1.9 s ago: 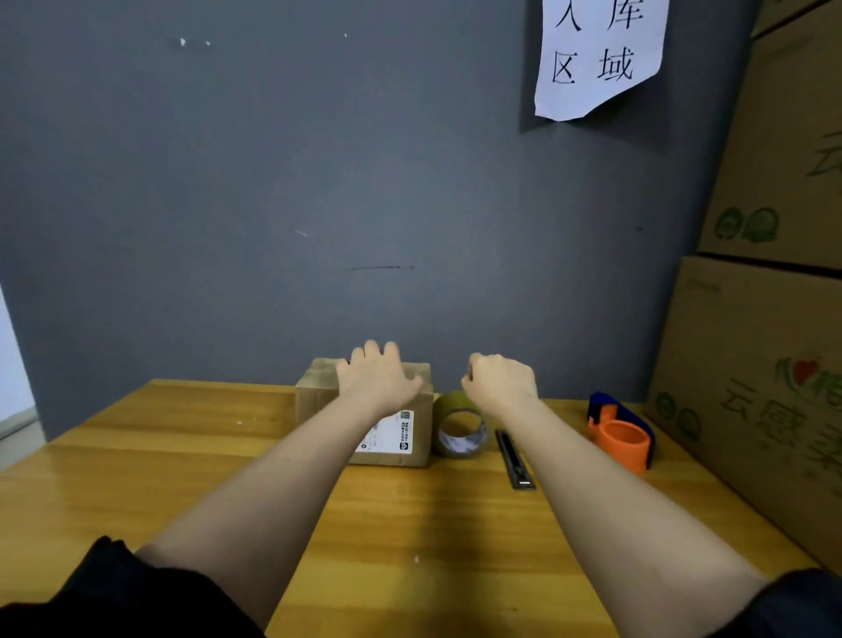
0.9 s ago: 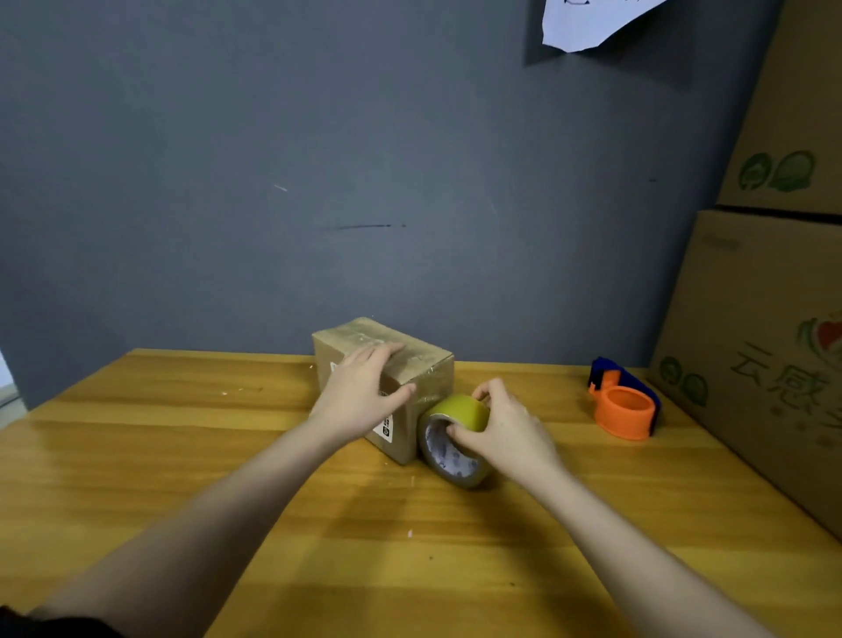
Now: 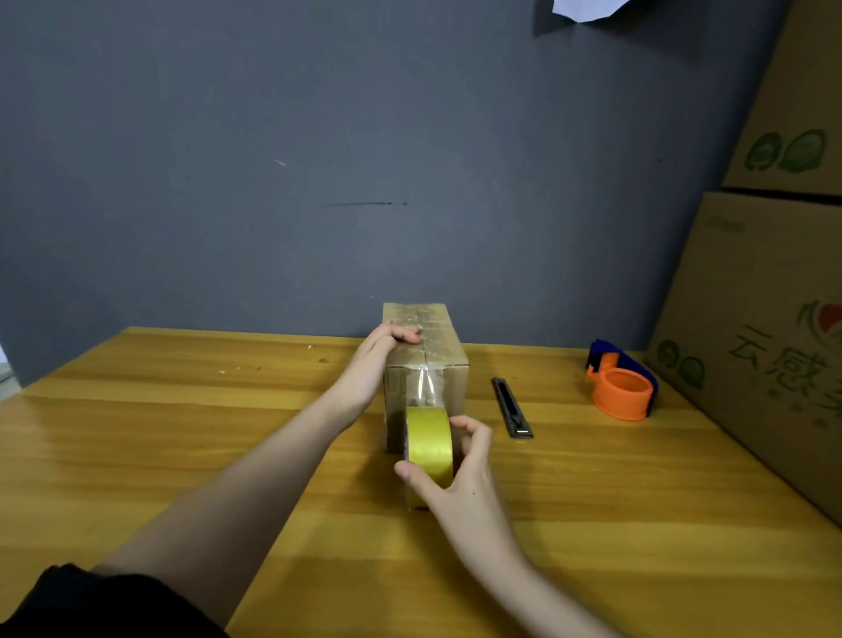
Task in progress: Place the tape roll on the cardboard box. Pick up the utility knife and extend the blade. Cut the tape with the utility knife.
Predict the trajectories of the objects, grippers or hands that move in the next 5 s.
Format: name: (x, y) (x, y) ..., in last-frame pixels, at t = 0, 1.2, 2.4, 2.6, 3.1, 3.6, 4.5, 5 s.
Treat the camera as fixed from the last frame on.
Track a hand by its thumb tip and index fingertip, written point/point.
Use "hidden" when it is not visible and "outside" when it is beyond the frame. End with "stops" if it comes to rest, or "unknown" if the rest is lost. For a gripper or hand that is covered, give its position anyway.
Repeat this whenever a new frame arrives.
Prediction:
black utility knife: (510, 408) (527, 424) (550, 429) (552, 433) (560, 435) (565, 449) (488, 403) (483, 389)
left hand: (395, 337)/(424, 345) (533, 438)/(509, 423) (528, 416)/(543, 409) (530, 419)/(547, 411) (547, 429)/(563, 435) (549, 428)/(563, 431) (420, 404)/(394, 343) (429, 414)/(407, 347)
right hand: (395, 464)/(445, 423) (539, 441)/(550, 429) (557, 440)/(563, 469) (554, 449)/(543, 451) (561, 437)/(566, 477) (560, 431)/(546, 449) (490, 387)/(471, 412) (488, 405)/(484, 415)

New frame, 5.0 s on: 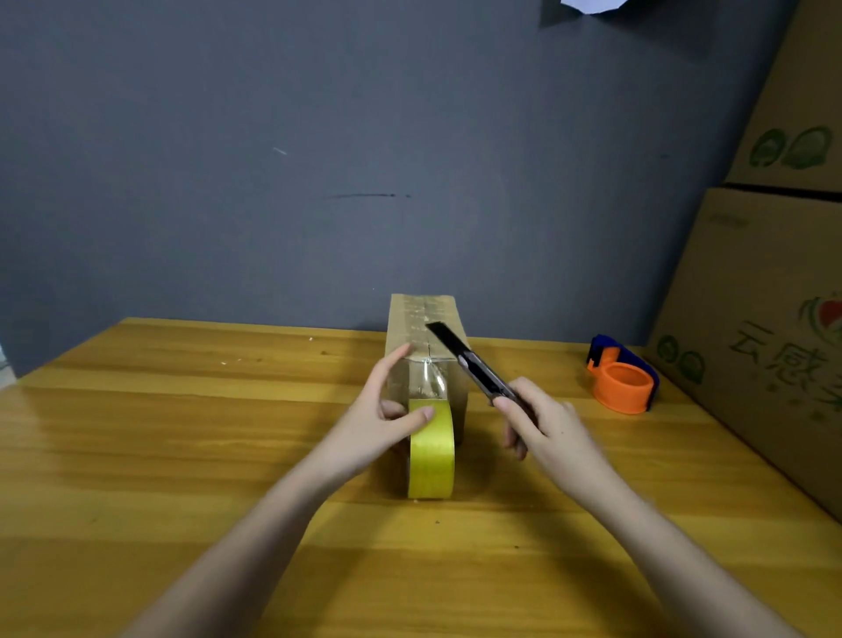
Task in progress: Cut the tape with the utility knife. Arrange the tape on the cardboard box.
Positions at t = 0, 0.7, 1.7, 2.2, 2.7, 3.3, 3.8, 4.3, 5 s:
yellowish tape roll: (430, 447) (430, 447) (517, 451) (561, 443) (561, 443) (567, 452) stops
black utility knife: (491, 381) (484, 400) (589, 439) (622, 459) (615, 450) (646, 492) stops
left hand: (436, 406)/(414, 339) (436, 407)/(414, 339) (548, 459)/(556, 403) (601, 526)/(604, 492) (595, 477)/(604, 459) (426, 350)/(442, 336) (408, 339)/(429, 335) (422, 354)/(430, 341) (421, 380)/(426, 338)
right hand: (495, 397)/(491, 407) (502, 411)/(517, 401) (585, 468)/(587, 442) (623, 469)/(634, 455) (634, 461)/(639, 454) (454, 377)/(444, 403) (428, 373)/(412, 391) (427, 373)/(411, 394) (420, 397)/(415, 435)

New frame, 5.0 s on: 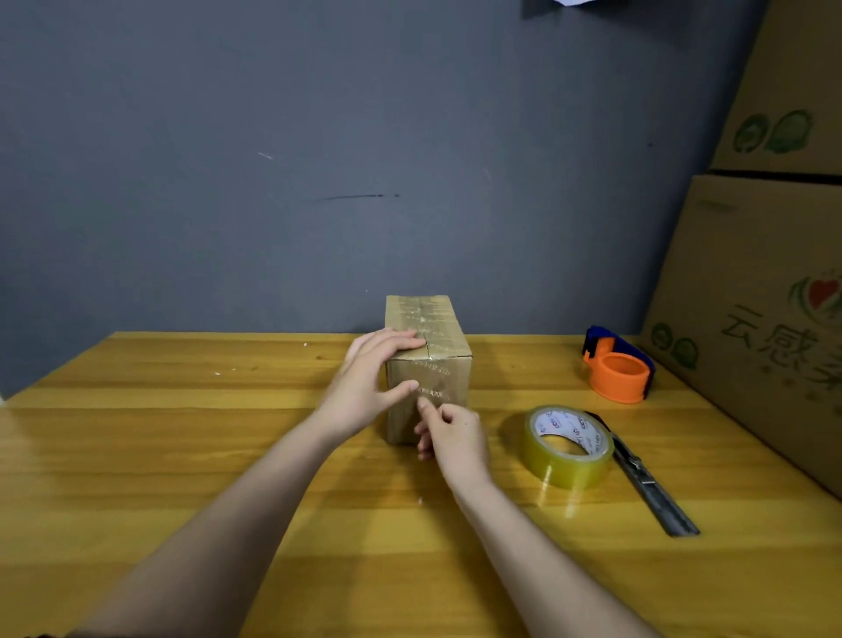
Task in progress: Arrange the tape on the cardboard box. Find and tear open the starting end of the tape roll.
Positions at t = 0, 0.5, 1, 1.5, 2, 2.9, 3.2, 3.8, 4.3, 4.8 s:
yellowish tape roll: (567, 446) (567, 446) (567, 446) (567, 446) (567, 446) (567, 446) (567, 446) (559, 433) (557, 415) (554, 410)
left hand: (419, 381)/(423, 338) (427, 355)/(424, 341) (439, 384)/(421, 341) (423, 357)/(427, 341) (425, 390)/(422, 337) (416, 377)/(421, 338) (413, 404)/(421, 337) (566, 465)/(558, 431) (584, 424)/(569, 410) (549, 395)/(575, 401)
right hand: (419, 398)/(417, 437) (436, 354)/(443, 336) (440, 371)/(444, 337) (439, 357)/(447, 338) (431, 381)/(447, 338) (424, 379)/(447, 339) (422, 399)/(447, 333) (581, 390)/(561, 385) (593, 382)/(562, 372) (572, 396)/(571, 360)

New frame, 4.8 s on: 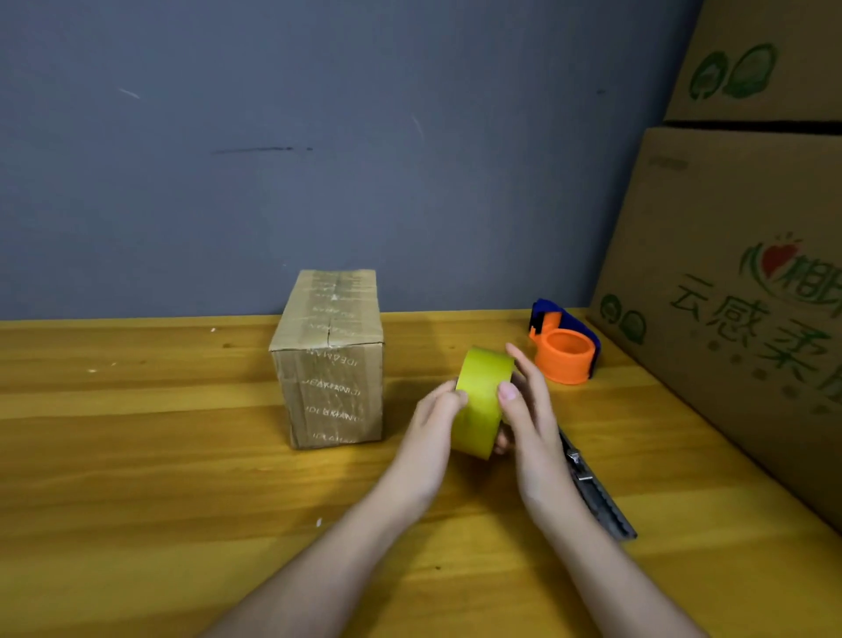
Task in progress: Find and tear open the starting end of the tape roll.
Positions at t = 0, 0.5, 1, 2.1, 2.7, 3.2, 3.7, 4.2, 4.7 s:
left hand: (472, 388)/(501, 394) (460, 386)/(510, 397) (460, 382)/(499, 391) (459, 383)/(504, 384) (473, 381)/(506, 377) (467, 387)/(502, 385) (462, 385)/(502, 384) (515, 435)/(505, 378) (494, 421)/(475, 369)
right hand: (496, 389)/(500, 344) (493, 386)/(510, 331) (494, 385)/(512, 333) (497, 388)/(518, 331) (497, 384)/(516, 331) (499, 385)/(516, 330) (495, 384)/(514, 332) (505, 378)/(502, 334) (477, 394)/(475, 379)

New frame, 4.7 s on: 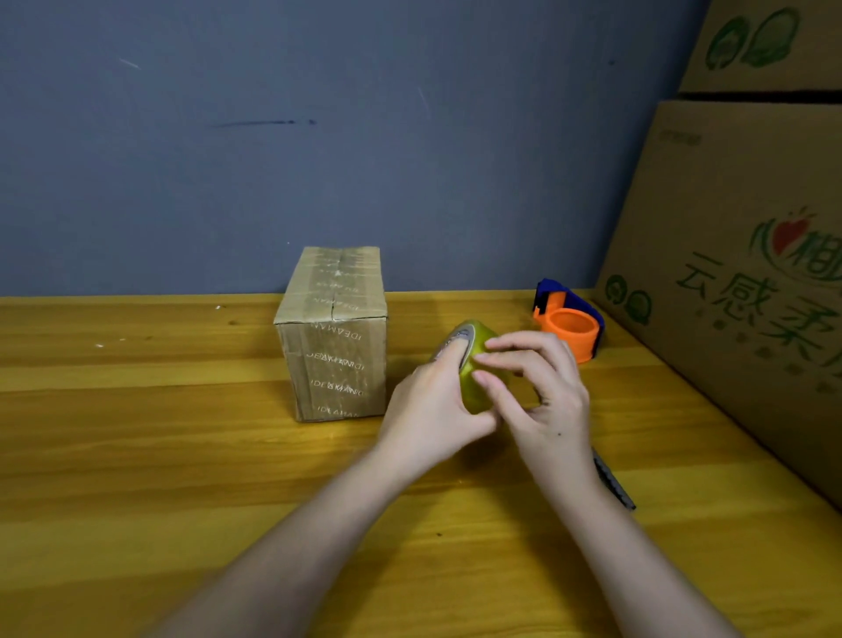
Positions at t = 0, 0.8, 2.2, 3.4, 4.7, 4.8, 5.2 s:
yellowish tape roll: (474, 368) (474, 369) (482, 376) (486, 393) (484, 412) stops
left hand: (497, 395)/(478, 345) (494, 395)/(479, 349) (496, 411)/(496, 372) (505, 379)/(499, 391) (495, 400)/(486, 414) (505, 403)/(496, 418) (504, 392)/(489, 412)
right hand: (481, 368)/(478, 354) (479, 369)/(473, 356) (489, 366)/(489, 352) (519, 354)/(524, 359) (536, 351)/(543, 353) (532, 350)/(541, 353) (520, 334)/(528, 336)

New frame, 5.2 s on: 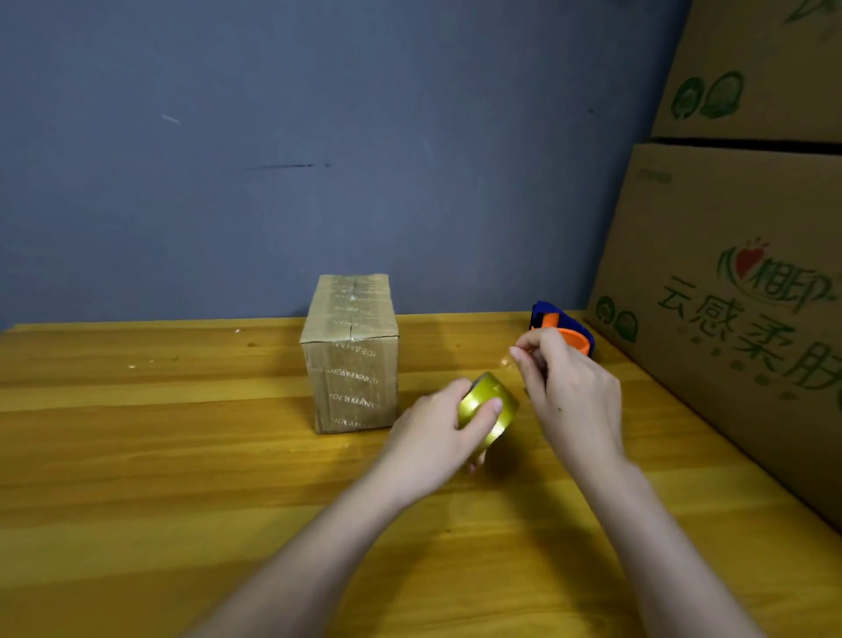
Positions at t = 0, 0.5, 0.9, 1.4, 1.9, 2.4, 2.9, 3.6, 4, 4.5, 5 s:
yellowish tape roll: (484, 414) (462, 431) (466, 435) (460, 455) (462, 462) (463, 461) (456, 463) stops
left hand: (502, 399)/(489, 417) (473, 383)/(472, 395) (477, 398)/(492, 414) (477, 403)/(480, 426) (463, 357)/(433, 361) (474, 318)/(473, 325) (471, 310)/(468, 323) (468, 312)/(464, 332) (463, 310)/(464, 330) (469, 305)/(466, 332) (464, 313)/(467, 335)
right hand: (514, 348)/(522, 351) (469, 329)/(483, 327) (471, 300)/(480, 301) (474, 306)/(482, 305) (464, 299)/(474, 292) (463, 304)/(470, 284) (483, 347)/(485, 342) (491, 339)/(488, 341) (495, 331)/(491, 331) (491, 337)/(516, 314) (493, 332)/(490, 323)

